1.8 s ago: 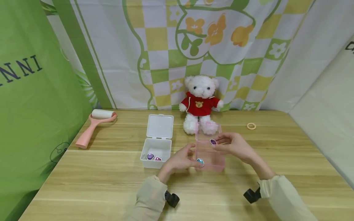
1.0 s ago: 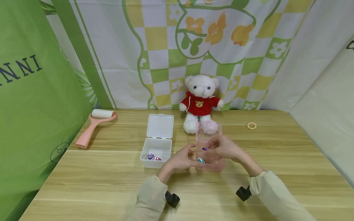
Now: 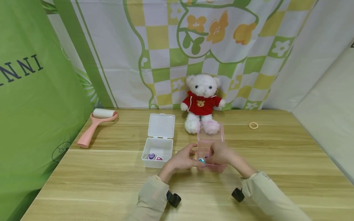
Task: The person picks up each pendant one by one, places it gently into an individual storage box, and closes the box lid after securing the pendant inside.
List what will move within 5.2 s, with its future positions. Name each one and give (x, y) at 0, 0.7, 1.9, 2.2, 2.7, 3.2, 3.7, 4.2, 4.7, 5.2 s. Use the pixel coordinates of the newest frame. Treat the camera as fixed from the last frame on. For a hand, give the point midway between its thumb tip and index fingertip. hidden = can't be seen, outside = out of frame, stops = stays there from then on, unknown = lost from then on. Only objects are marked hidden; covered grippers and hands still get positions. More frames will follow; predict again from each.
left hand: (203, 154) (203, 154) (184, 143) (159, 140) (145, 146) (147, 147) (149, 149) (150, 150) stops
right hand: (211, 160) (210, 161) (202, 140) (195, 136) (186, 133) (178, 125) (176, 119) (174, 120) (175, 121) (175, 136)

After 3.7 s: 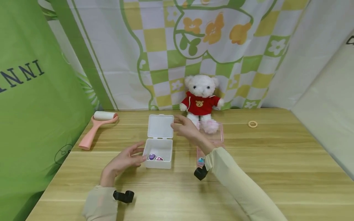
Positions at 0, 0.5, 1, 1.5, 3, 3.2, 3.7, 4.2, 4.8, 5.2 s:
left hand: (149, 149) (150, 150) (151, 152) (151, 152) (149, 147) (149, 148) (150, 150) (150, 150) (156, 141) (195, 147)
right hand: (175, 120) (173, 120) (173, 121) (174, 136) (172, 149) (172, 149) (172, 151) (172, 151) (188, 144) (212, 131)

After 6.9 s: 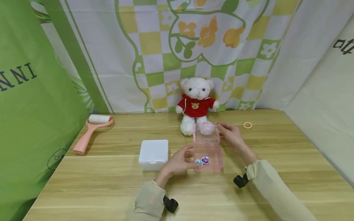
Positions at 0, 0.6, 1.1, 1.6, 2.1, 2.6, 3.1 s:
left hand: (199, 154) (199, 154) (199, 155) (199, 154) (195, 147) (201, 153) (200, 152)
right hand: (220, 124) (223, 124) (227, 133) (226, 146) (223, 151) (223, 158) (221, 154)

